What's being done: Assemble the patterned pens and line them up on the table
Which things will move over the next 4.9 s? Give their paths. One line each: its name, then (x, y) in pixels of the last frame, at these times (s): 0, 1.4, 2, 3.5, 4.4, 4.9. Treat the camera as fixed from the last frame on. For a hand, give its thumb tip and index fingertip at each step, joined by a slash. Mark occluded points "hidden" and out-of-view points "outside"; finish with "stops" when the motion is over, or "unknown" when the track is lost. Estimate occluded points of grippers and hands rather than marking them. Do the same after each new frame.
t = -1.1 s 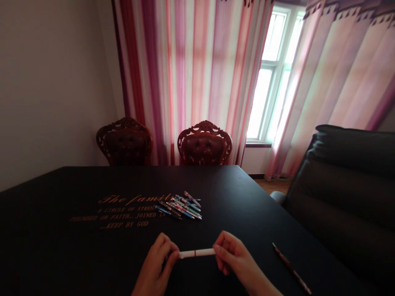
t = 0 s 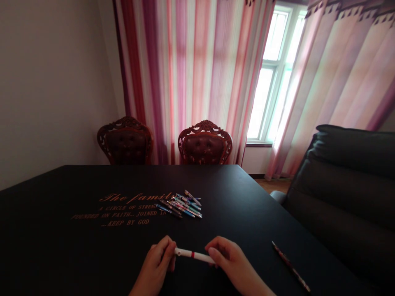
white pen upper barrel: (183, 252) (175, 243) (172, 244) hidden (173, 247) (171, 238)
white pen lower barrel with red thread: (204, 258) (218, 246) (217, 245) (213, 255) stops
dark ink refill: hidden (202, 255) (200, 257) (213, 248) (203, 252) (203, 252)
left hand: (177, 241)/(175, 263) (173, 239)/(173, 242) (168, 240)/(167, 244) (186, 277)/(199, 259) (173, 252)/(182, 242) (170, 241)/(171, 242)
right hand: (207, 253)/(207, 256) (219, 246)/(219, 245) (219, 242)/(218, 241) (227, 245)/(223, 242) (221, 241)/(216, 240) (219, 242)/(212, 235)

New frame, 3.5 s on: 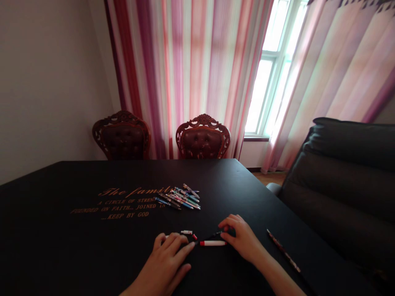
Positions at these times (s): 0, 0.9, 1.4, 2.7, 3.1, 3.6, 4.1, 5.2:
white pen upper barrel: hidden (173, 237) (170, 228) (170, 230) (184, 240) (188, 242) (180, 234) (182, 236)
dark ink refill: (210, 237) (202, 240) stops
small white click mechanism: (186, 233) (186, 233) (186, 233) (195, 221) (200, 224) (196, 234) (198, 231) (195, 240)
left hand: (186, 263)/(198, 246) (173, 241)/(181, 232) (170, 231)/(170, 232) (169, 232)/(171, 232) (184, 241)/(186, 245) (186, 245)/(188, 252) (179, 236)/(181, 237) (184, 241)/(185, 243)
right hand: (224, 233)/(220, 231) (219, 230)/(214, 229) (217, 231)/(210, 225) (200, 223)/(200, 226) (208, 224)/(205, 223) (201, 233)/(197, 234) (205, 230)/(202, 231) (207, 224)/(206, 226)

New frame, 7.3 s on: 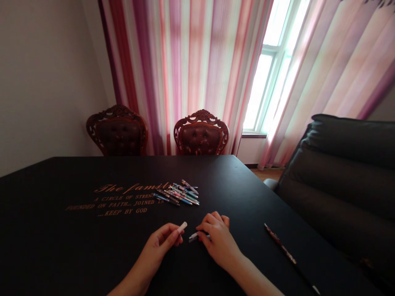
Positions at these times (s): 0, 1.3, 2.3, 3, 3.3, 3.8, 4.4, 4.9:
dark ink refill: (202, 234) (202, 234) (202, 234) (202, 234) (202, 234) (203, 232) (202, 228) (203, 223)
small white click mechanism: (194, 236) (197, 222) (196, 228) hidden hidden hidden hidden hidden
right hand: (201, 232)/(196, 232) (206, 224)/(206, 223) (202, 227)/(202, 230) (205, 228)/(200, 224) (215, 232)/(213, 229) (217, 225)/(214, 228) (219, 228)/(215, 222) (217, 218)/(215, 220)

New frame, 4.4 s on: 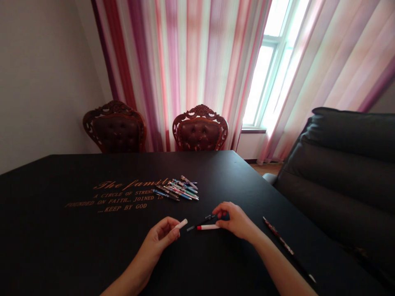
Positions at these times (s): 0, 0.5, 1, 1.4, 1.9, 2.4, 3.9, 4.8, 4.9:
white pen lower barrel with red thread: (209, 227) (209, 227) (209, 227) (209, 227) (209, 227) (209, 227) (209, 227) (222, 202) (221, 203)
dark ink refill: (201, 222) (202, 217) (202, 215) (201, 220) (197, 220) (197, 220) (197, 221) (193, 212) (193, 212)
right hand: (218, 222)/(214, 216) (217, 213)/(215, 214) (218, 206)/(219, 212) (216, 209)/(216, 214) (213, 212)/(213, 217) (212, 213)/(209, 214) (209, 215)/(207, 209) (223, 202)/(222, 202) (222, 204)/(221, 203)

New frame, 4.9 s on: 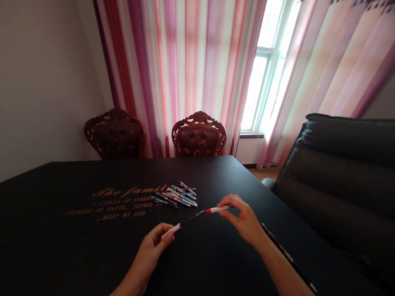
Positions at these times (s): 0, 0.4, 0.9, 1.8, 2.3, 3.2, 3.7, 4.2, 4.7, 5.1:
white pen upper barrel: (172, 230) (172, 231) (174, 236) (174, 240) (172, 237) (170, 233) (170, 234) (170, 234) (173, 225) (174, 229)
white pen lower barrel with red thread: (217, 210) (217, 210) (211, 219) (197, 233) (197, 229) (194, 230) (191, 232) (193, 231) (196, 226) (196, 227)
dark ink refill: (190, 219) (191, 220) (191, 228) hidden hidden hidden hidden hidden hidden hidden
left hand: (175, 231)/(175, 236) (176, 231)/(175, 236) (179, 237)/(178, 241) (180, 241)/(179, 243) (177, 237)/(177, 239) (174, 236)/(174, 234) (173, 235)/(174, 234) (173, 236)/(173, 234) (159, 219)/(172, 221) (165, 223)/(172, 227)
right hand: (219, 210)/(219, 209) (219, 211)/(218, 210) (213, 219)/(212, 218) (199, 229)/(203, 237) (200, 231)/(199, 229) (197, 233)/(198, 237) (197, 231)/(199, 236) (196, 234)/(196, 234) (199, 227)/(200, 233) (199, 228)/(201, 233)

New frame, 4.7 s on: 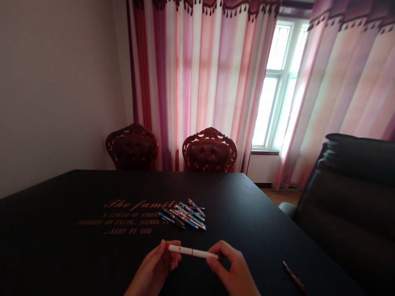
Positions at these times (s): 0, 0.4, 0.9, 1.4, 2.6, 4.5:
white pen lower barrel with red thread: (205, 255) (205, 256) (204, 259) (202, 257) (199, 265) hidden
left hand: (167, 241)/(179, 245) (173, 247)/(179, 253) (176, 250)/(179, 253) (174, 247)/(177, 252) (165, 239)/(179, 246) (172, 248)/(183, 255)
right hand: (208, 256)/(210, 263) (208, 257)/(210, 264) (207, 259)/(208, 264) (206, 264)/(205, 260) (205, 270)/(203, 270) unknown

